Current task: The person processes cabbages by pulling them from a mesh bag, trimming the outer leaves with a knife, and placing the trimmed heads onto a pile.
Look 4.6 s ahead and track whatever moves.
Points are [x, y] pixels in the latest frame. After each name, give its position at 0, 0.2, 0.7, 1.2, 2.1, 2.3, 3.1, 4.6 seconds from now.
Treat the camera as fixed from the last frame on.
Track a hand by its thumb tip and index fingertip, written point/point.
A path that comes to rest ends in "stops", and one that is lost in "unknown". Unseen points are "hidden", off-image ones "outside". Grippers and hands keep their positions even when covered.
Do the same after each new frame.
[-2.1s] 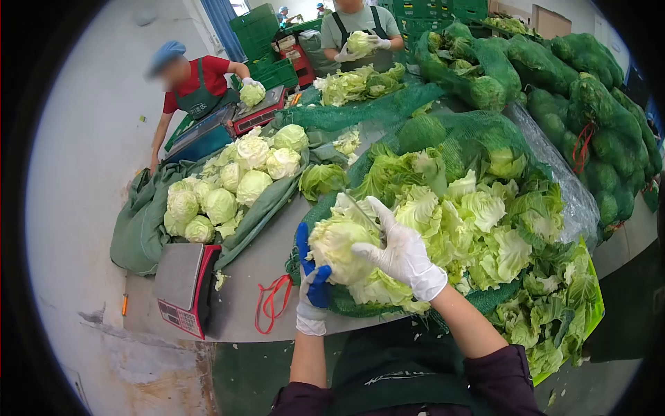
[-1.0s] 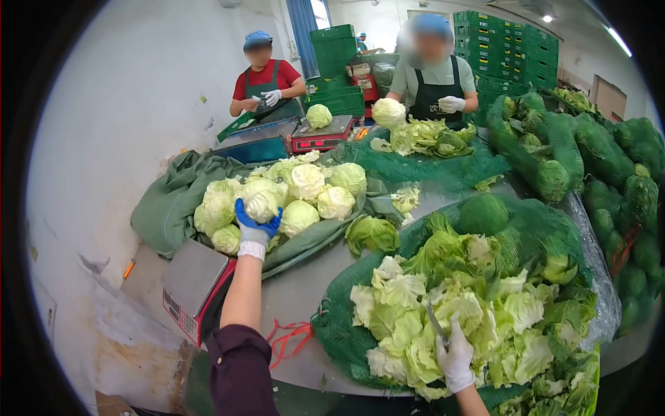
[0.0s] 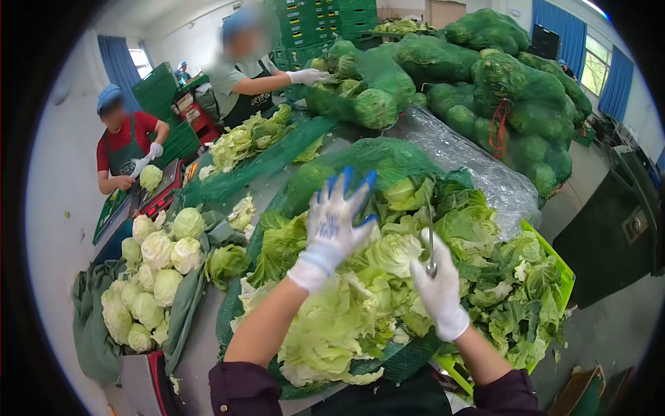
trimming knife: [431, 244] [442, 243] [464, 241] [483, 239] hidden hidden [404, 292] [359, 273]
green leafy cabbage: [406, 193] [406, 193] [406, 193] [436, 224] [344, 300] [366, 281] [352, 305] [323, 295]
green mesh bag: [348, 250] [364, 239] [361, 221] [343, 256] stops
left hand: [367, 214]/[367, 173] [327, 189]/[326, 174] [314, 138]/[310, 127] [442, 204]/[438, 187] [320, 322]/[308, 296] [380, 284]/[373, 255] [350, 317]/[335, 276] [254, 318]/[262, 280]
right hand: [412, 262]/[434, 228] [444, 208]/[456, 177] [420, 152]/[427, 151] [468, 243]/[465, 248] [351, 308]/[351, 279] [387, 259]/[393, 249] [403, 310]/[408, 303] [373, 311]/[367, 270]

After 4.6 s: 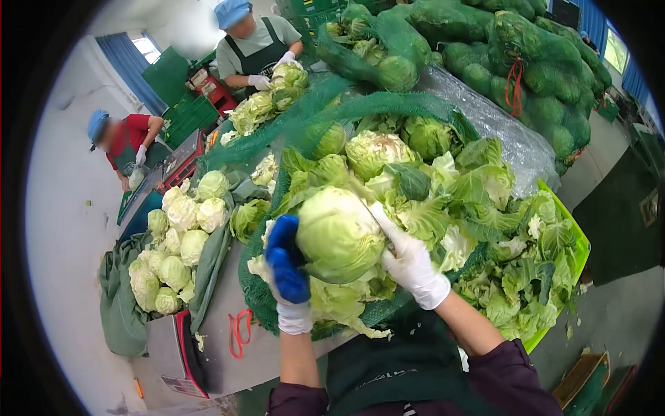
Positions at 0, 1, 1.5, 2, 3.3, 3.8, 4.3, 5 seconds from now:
trimming knife: [372, 213] hidden hidden [432, 190] [426, 192] hidden hidden hidden
green leafy cabbage: [339, 235] [366, 242] [368, 223] [364, 233] [405, 201] [409, 196] [388, 205] [403, 219]
left hand: [272, 253]/[281, 220] [365, 266]/[341, 227] [384, 234]/[346, 198] [361, 247]/[337, 213] [423, 209]/[401, 176] [434, 200]/[407, 172] [385, 216]/[364, 184] [409, 236]/[382, 201]
right hand: [385, 251]/[380, 210] [443, 171]/[447, 171] [386, 217]/[394, 195] [411, 194]/[432, 176] [434, 205]/[451, 189] [450, 176]/[446, 193] [451, 175]/[466, 157] [424, 163]/[436, 168]

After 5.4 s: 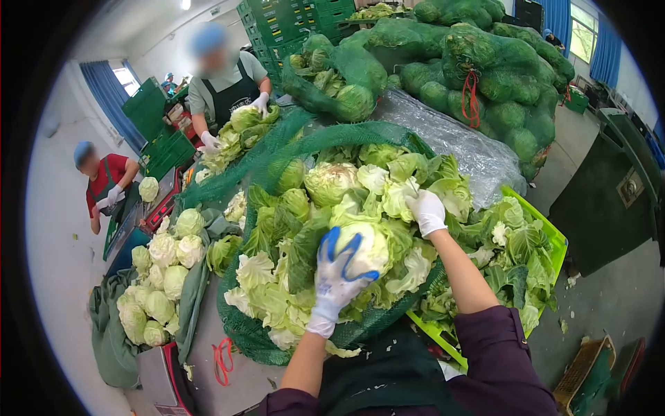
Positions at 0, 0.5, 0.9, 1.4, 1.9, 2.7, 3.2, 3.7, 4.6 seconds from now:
trimming knife: hidden [367, 216] [372, 206] [377, 196] [380, 198] [383, 202] [371, 214] [356, 230] hidden
green leafy cabbage: [359, 250] [342, 243] [355, 234] [366, 252] [348, 247] [356, 258] [346, 242] [361, 232] [353, 250]
left hand: [373, 275]/[357, 238] [335, 274]/[317, 252] [364, 249]/[337, 211] [379, 278]/[357, 239] [345, 270]/[325, 231] [362, 280]/[332, 253] [354, 249]/[315, 215] [372, 253]/[341, 210] [365, 276]/[333, 235]
right hand: [406, 195]/[415, 201] [351, 251]/[360, 217] [378, 230]/[387, 213] [376, 205]/[390, 212] [373, 252]/[386, 227] [375, 208]/[384, 211] [391, 203]/[390, 208] [368, 241]/[379, 231] [390, 192]/[418, 170]

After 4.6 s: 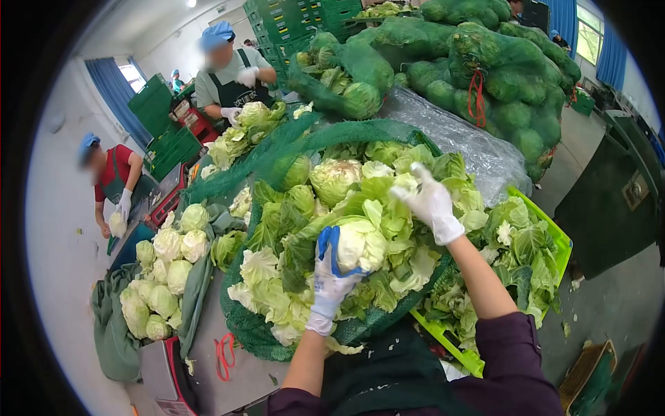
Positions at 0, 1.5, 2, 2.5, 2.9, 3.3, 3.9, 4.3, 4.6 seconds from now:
trimming knife: hidden [391, 191] [370, 208] [374, 205] [375, 200] [369, 206] [356, 218] [331, 259] [367, 226]
green leafy cabbage: [357, 246] [337, 242] [338, 239] [339, 255] [290, 265] [273, 279] [322, 282] [301, 291] [304, 298]
left hand: [369, 273]/[338, 231] [334, 248]/[320, 220] [326, 235]/[323, 217] [349, 268]/[324, 239] [257, 278]/[279, 252] [241, 299]/[254, 268] [282, 287]/[320, 270] [271, 308]/[282, 273] [263, 305]/[283, 277]
right hand: [396, 189]/[424, 168] [389, 213]/[399, 202] [364, 239]/[367, 231] [367, 215]/[379, 218] [371, 217]/[381, 219] [298, 294]/[317, 223] [336, 246]/[341, 249] [321, 285]/[331, 254] [364, 252]/[372, 237]

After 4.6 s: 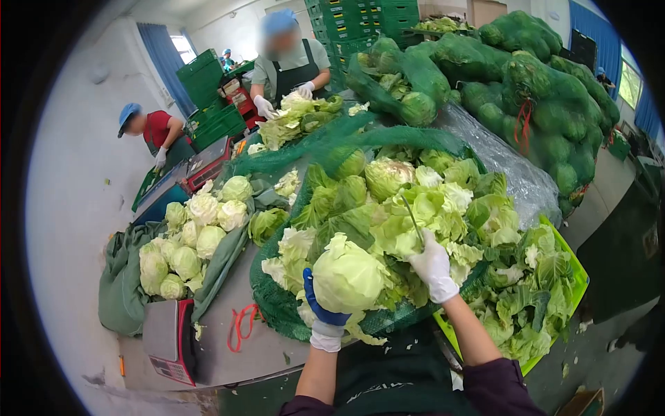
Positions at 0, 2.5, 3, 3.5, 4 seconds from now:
trimming knife: [415, 224] [397, 223] [394, 223] stops
green leafy cabbage: [347, 279] [362, 268] [327, 259] [334, 256] [244, 260]
left hand: [306, 278]/[330, 256] [335, 268]/[339, 245] [326, 267]/[309, 237] [342, 269]/[321, 242] [221, 267]/[236, 245]
right hand: [407, 248]/[417, 235] [384, 246]/[387, 252] [355, 263]/[361, 236] [365, 246]/[370, 248] [387, 231]/[387, 232]

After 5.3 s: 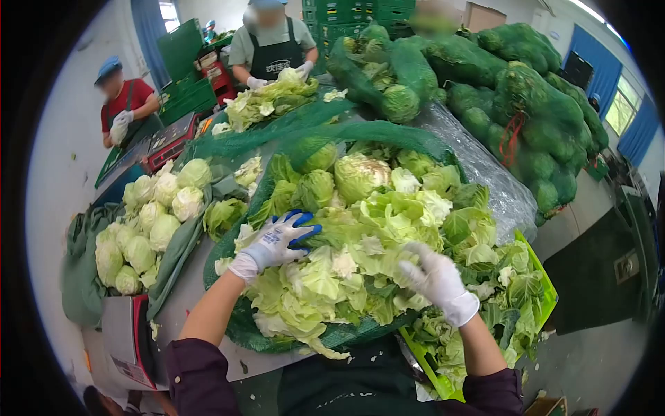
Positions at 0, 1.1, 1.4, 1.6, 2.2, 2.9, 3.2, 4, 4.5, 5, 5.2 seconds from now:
trimming knife: hidden [388, 160] [402, 135] [382, 161] [350, 253] hidden hidden [348, 203] [328, 195] hidden hidden
cabbage with browned base: [362, 177] [361, 174] [349, 134] [310, 171] [314, 240] [321, 231] [321, 230] [311, 240] [272, 263] [283, 262] [288, 264]
left hand: [306, 251]/[317, 227] [350, 187]/[340, 153] [342, 154]/[319, 102] [312, 216]/[274, 134] [331, 261]/[303, 212] [335, 220]/[308, 184] [342, 210]/[317, 175] [310, 223]/[295, 198] [256, 263]/[232, 228] [298, 256]/[271, 219] [289, 252]/[266, 220]
right hand: [401, 265]/[408, 248] [380, 183]/[392, 187] [380, 164]/[383, 158] [355, 206]/[359, 187] [353, 275]/[357, 251] [357, 241]/[359, 241] [356, 241]/[359, 239] [341, 236]/[349, 233] [321, 222]/[321, 220] [302, 239]/[315, 229] [289, 229]/[309, 238]

